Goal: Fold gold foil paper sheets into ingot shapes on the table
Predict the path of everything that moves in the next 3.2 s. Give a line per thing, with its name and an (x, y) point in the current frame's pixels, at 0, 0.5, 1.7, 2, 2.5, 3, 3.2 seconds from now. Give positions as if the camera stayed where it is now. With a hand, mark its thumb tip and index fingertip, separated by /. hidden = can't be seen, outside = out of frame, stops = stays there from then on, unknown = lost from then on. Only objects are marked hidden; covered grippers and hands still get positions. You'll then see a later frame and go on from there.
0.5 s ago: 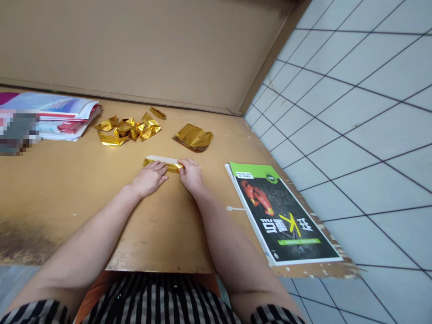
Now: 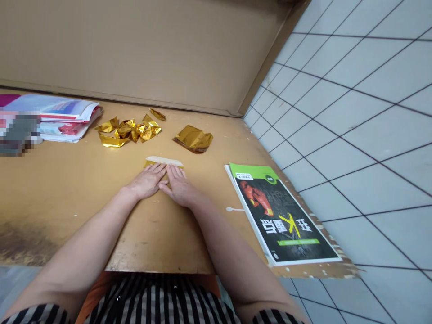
left hand: (165, 181)/(167, 168) (161, 178)/(156, 164) (166, 181)/(162, 177) (161, 178)/(160, 182) (156, 177)/(162, 176) (158, 182)/(160, 177) (159, 181)/(160, 176)
right hand: (155, 183)/(163, 166) (164, 181)/(172, 166) (166, 173)/(170, 163) (169, 172)/(172, 162) (159, 179)/(158, 168) (172, 171)/(174, 162) (164, 175)/(163, 164)

